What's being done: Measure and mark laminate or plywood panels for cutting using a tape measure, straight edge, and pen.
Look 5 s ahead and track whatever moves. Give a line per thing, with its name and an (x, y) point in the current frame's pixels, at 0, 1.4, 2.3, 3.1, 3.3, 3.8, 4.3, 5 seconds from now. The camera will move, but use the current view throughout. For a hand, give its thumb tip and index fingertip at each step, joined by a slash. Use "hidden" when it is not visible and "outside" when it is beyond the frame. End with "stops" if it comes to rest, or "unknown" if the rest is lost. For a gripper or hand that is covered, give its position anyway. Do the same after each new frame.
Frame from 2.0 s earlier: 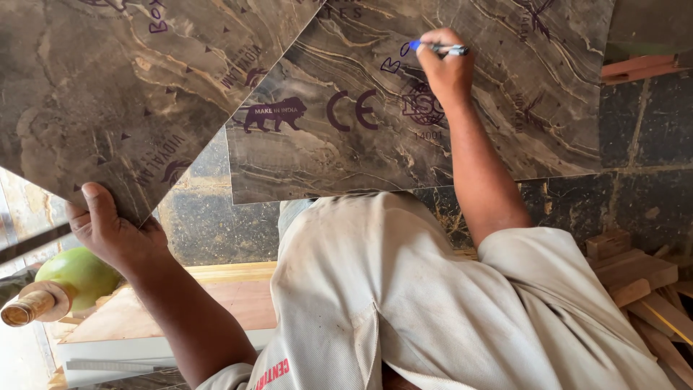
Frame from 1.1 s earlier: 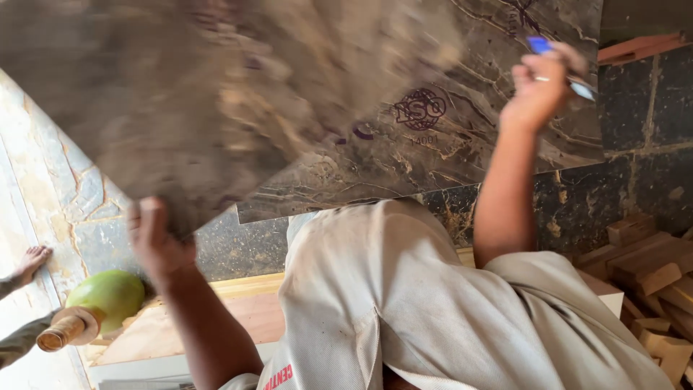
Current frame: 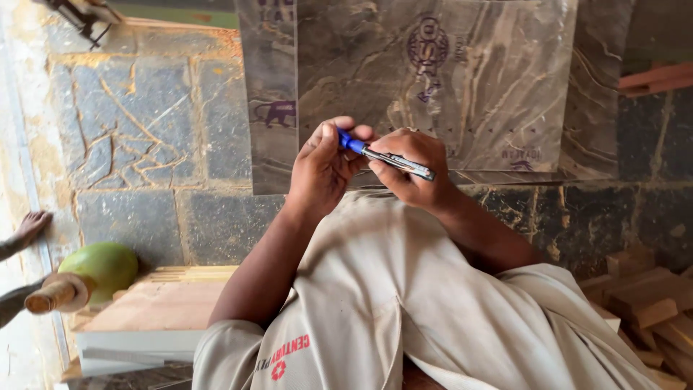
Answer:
small marble-patterned laminate sheet: (431, 81) (407, 92) (423, 86) (418, 53) (437, 85) (427, 90) (432, 77) (442, 79)
large marble-patterned laminate sheet: (422, 81) (422, 81) (422, 81) (422, 81) (422, 81) (422, 81) (426, 91) (449, 102)
left hand: (326, 126)/(349, 122) (571, 243)/(649, 256) (297, 138)/(281, 120) (230, 56)/(236, 32) (297, 121)/(281, 112) (222, 132)/(237, 131) (370, 190)/(374, 184) (412, 145)/(407, 144)
right hand: (371, 159)/(380, 146) outside (543, 145)/(567, 132) unknown

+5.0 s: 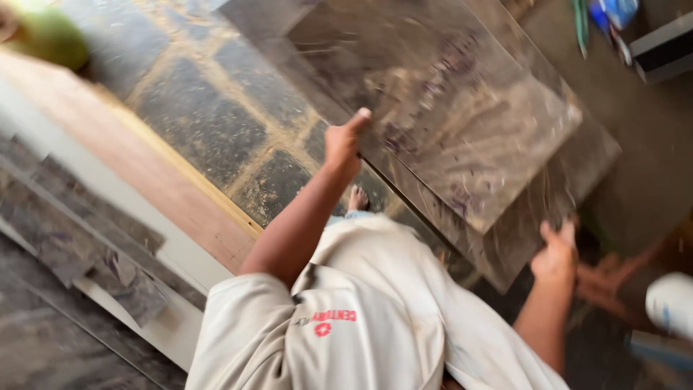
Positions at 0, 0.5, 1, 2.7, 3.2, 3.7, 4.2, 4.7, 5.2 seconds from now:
small marble-patterned laminate sheet: (433, 103) (399, 89) (395, 100) hidden hidden hidden (89, 315) (79, 299) (109, 318)
large marble-patterned laminate sheet: (422, 119) (391, 108) (392, 118) hidden hidden hidden (124, 353) (105, 334) (118, 356)
left hand: (366, 112)/(365, 118) (335, 126)/(336, 128) (340, 138)/(338, 140) unknown
right hand: (544, 224)/(559, 204) (547, 188)/(579, 180) (516, 110)/(531, 90) (270, 91)/(264, 78) (188, 125)/(183, 107) (179, 135)/(176, 117) (197, 144)/(198, 125) (191, 151)/(190, 133) (214, 169)/(212, 151)

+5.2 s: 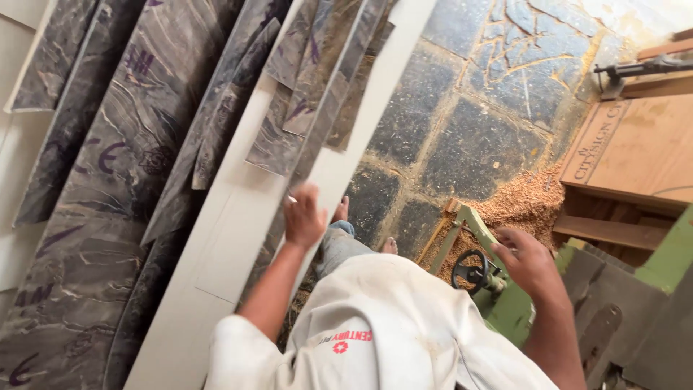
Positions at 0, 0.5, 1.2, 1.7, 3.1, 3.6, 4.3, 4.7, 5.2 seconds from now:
long narrow laminate strip: (314, 146) (314, 146) (314, 146) (280, 231) (280, 202) (276, 198) (271, 200) stops
left hand: (323, 207)/(311, 182) (314, 271)/(295, 265) (322, 262)/(310, 258) (277, 248)/(261, 239) (272, 249)/(262, 243) (260, 256)/(261, 250) (253, 256)/(248, 251) (257, 254)/(241, 244) (263, 259)/(241, 247)
right hand: (494, 246)/(500, 232) (530, 295)/(534, 278) (541, 275)/(554, 266) (528, 275)/(546, 263) (524, 270)/(533, 266) stops

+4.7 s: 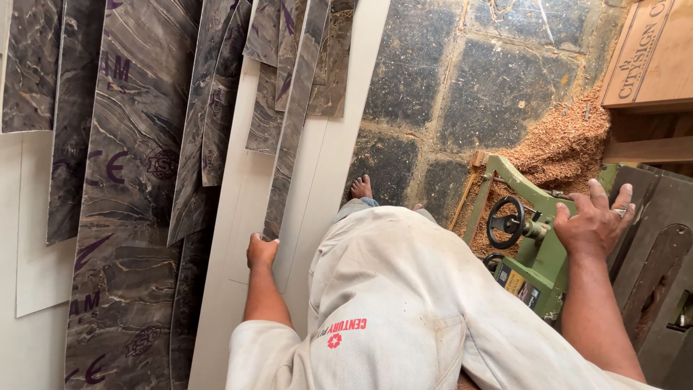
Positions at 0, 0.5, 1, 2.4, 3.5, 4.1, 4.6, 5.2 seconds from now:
long narrow laminate strip: (279, 190) (280, 190) (291, 206) (282, 244) (287, 240) (293, 221) (299, 197) (301, 205)
left hand: (277, 242)/(261, 235) (283, 245)/(261, 238) (292, 259)/(270, 250) (281, 262)/(263, 249) (289, 241)/(278, 244) (288, 236)/(279, 239) (288, 238)/(279, 238) (295, 255)/(281, 248)

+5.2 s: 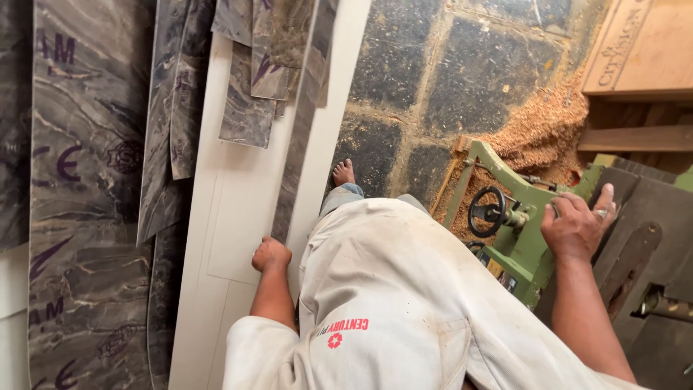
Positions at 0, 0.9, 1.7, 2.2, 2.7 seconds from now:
long narrow laminate strip: (287, 200) (302, 177) stops
short marble-patterned laminate offcut: (248, 106) (251, 109) (238, 163) stops
left hand: (281, 251)/(266, 244) (259, 137)/(251, 144) (237, 207)/(234, 210) (248, 172)/(246, 174) outside

